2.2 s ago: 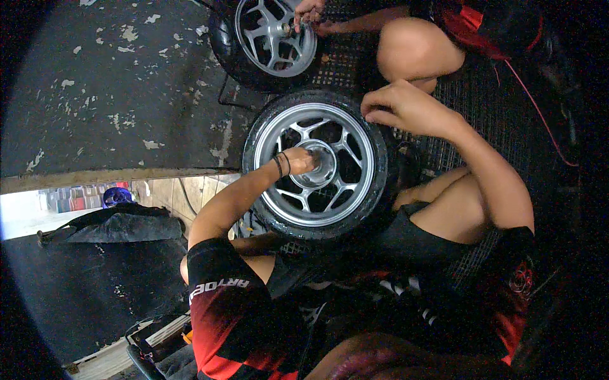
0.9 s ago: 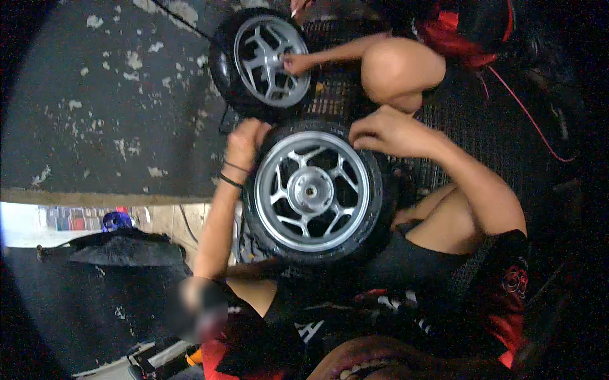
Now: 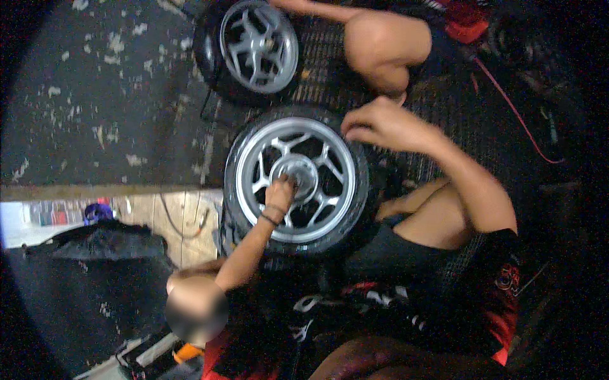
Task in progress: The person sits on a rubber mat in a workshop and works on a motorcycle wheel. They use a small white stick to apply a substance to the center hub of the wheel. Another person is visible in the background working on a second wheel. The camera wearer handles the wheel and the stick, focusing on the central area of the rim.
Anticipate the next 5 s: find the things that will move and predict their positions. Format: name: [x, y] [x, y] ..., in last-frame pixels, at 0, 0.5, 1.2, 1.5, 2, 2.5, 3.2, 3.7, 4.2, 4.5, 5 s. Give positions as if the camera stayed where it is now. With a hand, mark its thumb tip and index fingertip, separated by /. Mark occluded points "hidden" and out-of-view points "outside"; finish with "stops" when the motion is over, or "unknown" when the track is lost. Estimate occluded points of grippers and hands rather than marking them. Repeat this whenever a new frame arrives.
left hand: [294, 186]/[291, 183] [295, 185]/[292, 182] [279, 153]/[273, 151] [203, 128]/[203, 123] [284, 168]/[285, 159] [296, 179]/[297, 173] [295, 179]/[295, 177] [289, 182]/[288, 180] [290, 179]/[295, 177] [289, 180]/[294, 179] [286, 165]/[292, 162]

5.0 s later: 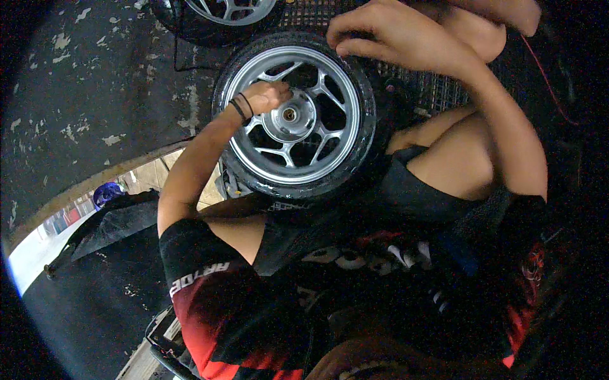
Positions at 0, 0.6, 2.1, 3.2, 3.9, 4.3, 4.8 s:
left hand: [281, 98]/[287, 93] [195, 86]/[193, 82] [291, 112]/[289, 106] stops
right hand: [350, 50]/[341, 50] [339, 52]/[336, 43] [321, 58]/[317, 50] [321, 55]/[322, 48] stops

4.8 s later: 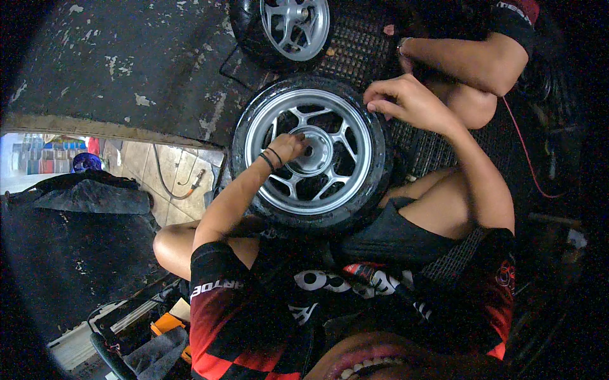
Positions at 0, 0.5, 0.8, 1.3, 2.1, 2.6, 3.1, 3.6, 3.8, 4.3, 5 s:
small white stick: hidden hidden hidden hidden hidden hidden hidden outside outside [339, 13] [323, 142]
left hand: [303, 147]/[305, 142] [308, 147]/[305, 144] [303, 143]/[302, 138] [253, 106]/[251, 106] [252, 106]/[251, 107] [252, 106]/[250, 108] [249, 108]/[248, 110] [251, 107]/[250, 109] [252, 106]/[250, 109] [254, 106]/[252, 106] [252, 104]/[247, 105]
right hand: [372, 103]/[371, 99] [360, 67]/[359, 71] [343, 11]/[341, 9] outside outside outside outside outside outside outside [334, 148]/[332, 142]

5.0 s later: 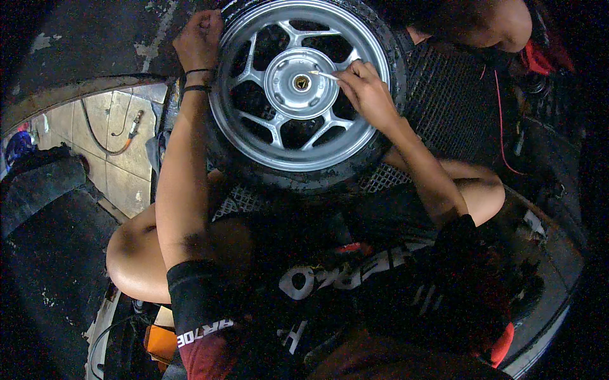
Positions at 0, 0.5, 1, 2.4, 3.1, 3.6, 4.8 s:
small white stick: [325, 75] [324, 77] [323, 73] [317, 72] [318, 74] [316, 74] [355, 81]
left hand: [221, 13]/[212, 14] [219, 15]/[207, 14] [221, 15]/[210, 13] [223, 28]/[219, 20] [227, 17]/[222, 12] [222, 17]/[216, 12] [300, 73]/[294, 69]
right hand: [341, 85]/[339, 77] [340, 86]/[336, 79] [341, 79]/[333, 73] [336, 77]/[327, 70] [342, 78]/[331, 71] [343, 78]/[329, 72] [367, 89]/[361, 78]

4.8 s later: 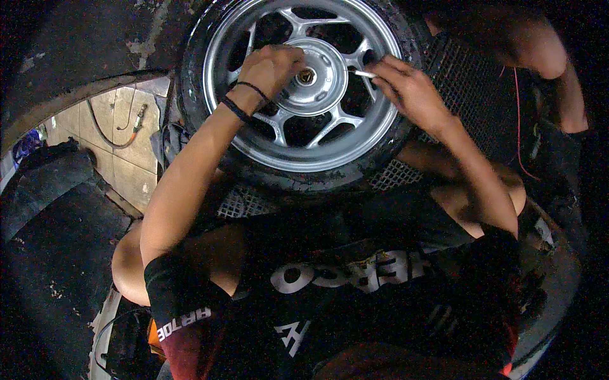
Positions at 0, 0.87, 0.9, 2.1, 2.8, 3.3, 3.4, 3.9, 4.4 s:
small white stick: [364, 74] [285, 128] [284, 126] [287, 109] stops
left hand: [303, 66]/[298, 61] [186, 38]/[182, 33] [204, 47]/[198, 39] [277, 119]/[283, 107] [276, 117]/[283, 105] [284, 117]/[292, 107] stops
right hand: [377, 84]/[371, 71] [299, 104]/[297, 105] [299, 102]/[297, 104] [294, 99]/[289, 105] [294, 97]/[290, 103] [297, 96]/[295, 101] [297, 97]/[294, 102] stops

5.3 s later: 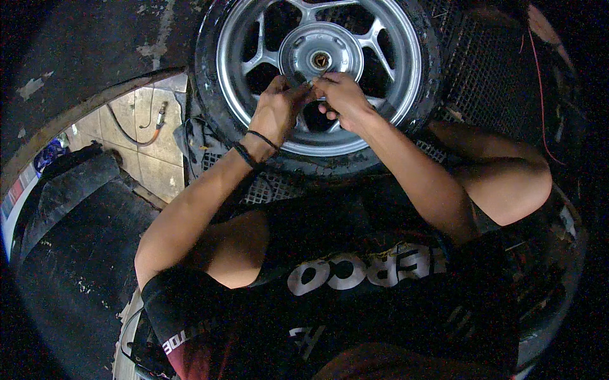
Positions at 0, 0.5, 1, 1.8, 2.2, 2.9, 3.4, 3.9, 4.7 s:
small white stick: [313, 89] [318, 93] [330, 110] [352, 113] [351, 115] [345, 62] [340, 55] [395, 29] hidden
left hand: [300, 101]/[313, 88] [314, 100]/[318, 87] [331, 98]/[328, 93] [293, 23]/[289, 15] [216, 5]/outside [205, 6]/[197, 7] [225, 2]/outside [313, 31]/[313, 21] [277, 68]/[275, 56]
right hand: [314, 80]/[310, 86] [319, 78]/[320, 85] [330, 79]/[335, 89] [336, 78]/[346, 81] [342, 76]/[346, 80] [346, 67]/[354, 64] [349, 56]/[356, 51] [412, 35]/[415, 26] unknown

